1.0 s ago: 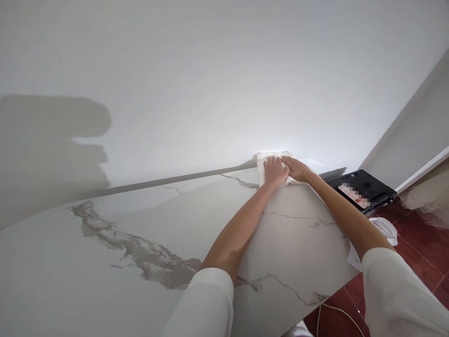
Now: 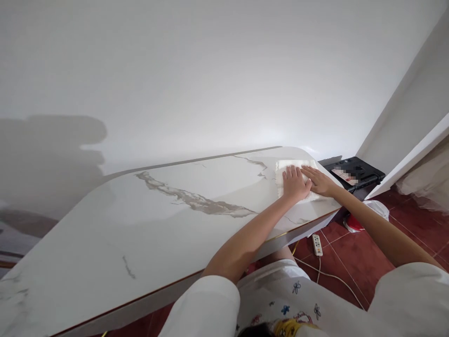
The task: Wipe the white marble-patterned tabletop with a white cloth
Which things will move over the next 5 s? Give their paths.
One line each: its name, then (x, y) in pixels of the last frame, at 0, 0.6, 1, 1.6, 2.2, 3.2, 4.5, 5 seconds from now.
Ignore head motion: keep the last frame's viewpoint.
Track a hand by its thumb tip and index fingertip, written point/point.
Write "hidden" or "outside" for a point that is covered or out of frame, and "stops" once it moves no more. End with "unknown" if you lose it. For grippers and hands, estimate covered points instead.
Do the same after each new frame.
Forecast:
white folded cloth: (297, 181) (312, 189) (302, 173) (288, 156) (288, 154) (312, 174) (150, 248) (81, 266)
left hand: (309, 179)/(298, 168) (322, 188)/(308, 174) (310, 170)/(302, 161) (295, 152)/(289, 146) (294, 149)/(289, 144) (322, 173)/(312, 163) (149, 250)/(160, 222) (74, 263)/(92, 228)
right hand: (305, 185)/(299, 170) (317, 194)/(309, 177) (308, 176)/(302, 163) (294, 157)/(289, 148) (293, 154)/(288, 146) (318, 179)/(313, 165) (145, 259)/(157, 222) (59, 277)/(90, 232)

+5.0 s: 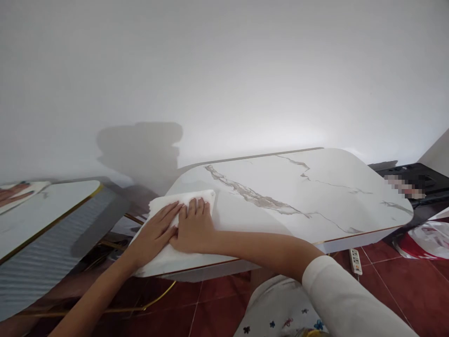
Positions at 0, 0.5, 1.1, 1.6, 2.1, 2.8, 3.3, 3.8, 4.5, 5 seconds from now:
white folded cloth: (179, 228) (189, 196) (202, 175) (207, 170) (214, 171) (199, 208) (191, 236) (212, 211) (223, 172) (225, 167)
left hand: (175, 225)/(184, 203) (186, 194)/(191, 183) (201, 172)/(196, 163) (207, 166)/(207, 160) (214, 169)/(217, 161) (198, 210)/(203, 192) (192, 236)/(196, 210) (212, 213)/(213, 194) (223, 171)/(224, 162) (224, 166)/(226, 158)
right hand: (170, 233)/(184, 205) (183, 199)/(192, 182) (199, 176)/(205, 165) (205, 169)/(210, 161) (213, 172)/(216, 161) (195, 214)/(203, 193) (187, 245)/(196, 215) (210, 220)/(213, 197) (222, 174)/(224, 162) (224, 168)/(226, 158)

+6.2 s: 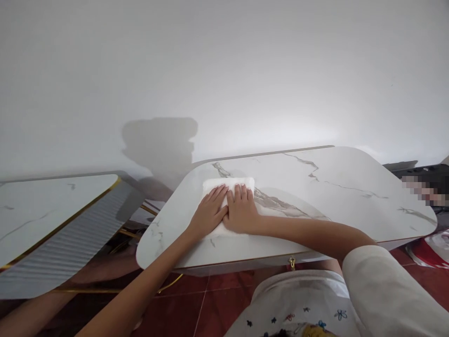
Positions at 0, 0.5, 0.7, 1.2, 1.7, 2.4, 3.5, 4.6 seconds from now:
white folded cloth: (228, 205) (228, 231) (239, 229) (241, 188) (244, 166) (250, 163) (249, 191) (256, 190)
left hand: (226, 205)/(228, 188) (228, 230)/(231, 204) (236, 229)/(239, 203) (242, 187)/(242, 173) (244, 164)/(245, 155) (252, 160)/(252, 152) (249, 191)/(249, 177) (257, 190)/(256, 175)
right hand: (224, 211)/(229, 191) (227, 239)/(230, 211) (237, 238)/(238, 209) (242, 193)/(242, 176) (244, 167)/(244, 156) (252, 162)/(252, 153) (251, 196)/(251, 179) (259, 194)/(257, 178)

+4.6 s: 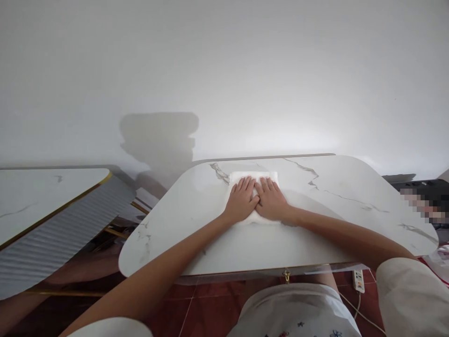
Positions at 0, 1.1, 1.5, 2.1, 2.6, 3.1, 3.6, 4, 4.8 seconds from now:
white folded cloth: (254, 196) (255, 165) (261, 165) (259, 186) (251, 230) (265, 231) (264, 182) (265, 167) (272, 164)
left hand: (255, 195)/(255, 180) (257, 162)/(256, 155) (261, 166)/(265, 162) (259, 185)/(260, 173) (251, 228)/(253, 204) (267, 228)/(268, 205) (266, 183)/(266, 170) (266, 167)/(266, 158) (275, 162)/(274, 155)
right hand: (257, 200)/(256, 183) (257, 165)/(257, 155) (263, 166)/(263, 156) (260, 189)/(261, 174) (252, 235)/(254, 207) (268, 237)/(268, 208) (266, 187)/(266, 172) (265, 171)/(267, 158) (275, 165)/(274, 155)

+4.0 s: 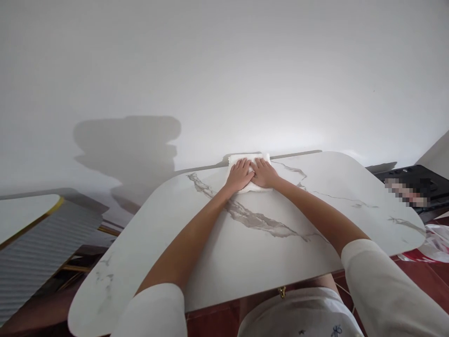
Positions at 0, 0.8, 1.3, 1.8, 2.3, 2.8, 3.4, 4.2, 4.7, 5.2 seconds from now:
white folded cloth: (250, 172) (257, 168) (258, 175) (262, 216) (272, 247) (266, 196) (260, 166) (271, 169) (274, 198) (279, 251)
left hand: (251, 172)/(251, 162) (261, 166)/(259, 158) (261, 176)/(260, 165) (263, 217)/(262, 197) (274, 244)/(269, 217) (271, 195)/(267, 180) (263, 162)/(262, 158) (274, 168)/(272, 159) (278, 199)/(274, 183) (283, 252)/(281, 219)
right hand: (251, 176)/(251, 162) (261, 169)/(259, 158) (262, 181)/(260, 166) (264, 224)/(264, 199) (279, 253)/(269, 221) (272, 201)/(267, 182) (263, 166)/(261, 156) (274, 171)/(272, 159) (279, 203)/(276, 184) (287, 258)/(278, 225)

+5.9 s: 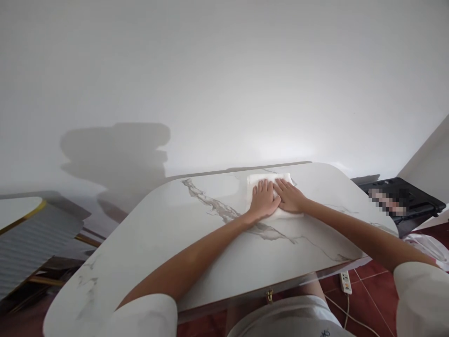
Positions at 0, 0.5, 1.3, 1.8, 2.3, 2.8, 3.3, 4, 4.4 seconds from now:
white folded cloth: (272, 195) (267, 173) (274, 173) (276, 195) (281, 240) (297, 228) (279, 176) (284, 170) (288, 176)
left hand: (277, 195)/(272, 182) (271, 173)/(269, 165) (280, 172)/(276, 164) (282, 197)/(276, 183) (287, 242)/(280, 215) (308, 231)/(298, 206) (284, 176)/(281, 167) (291, 169)/(285, 161) (295, 176)/(289, 167)
right hand: (277, 200)/(272, 184) (270, 177)/(268, 165) (279, 176)/(276, 165) (282, 202)/(277, 185) (286, 247)/(278, 218) (302, 236)/(295, 207) (282, 178)/(280, 167) (290, 171)/(286, 162) (293, 180)/(290, 168)

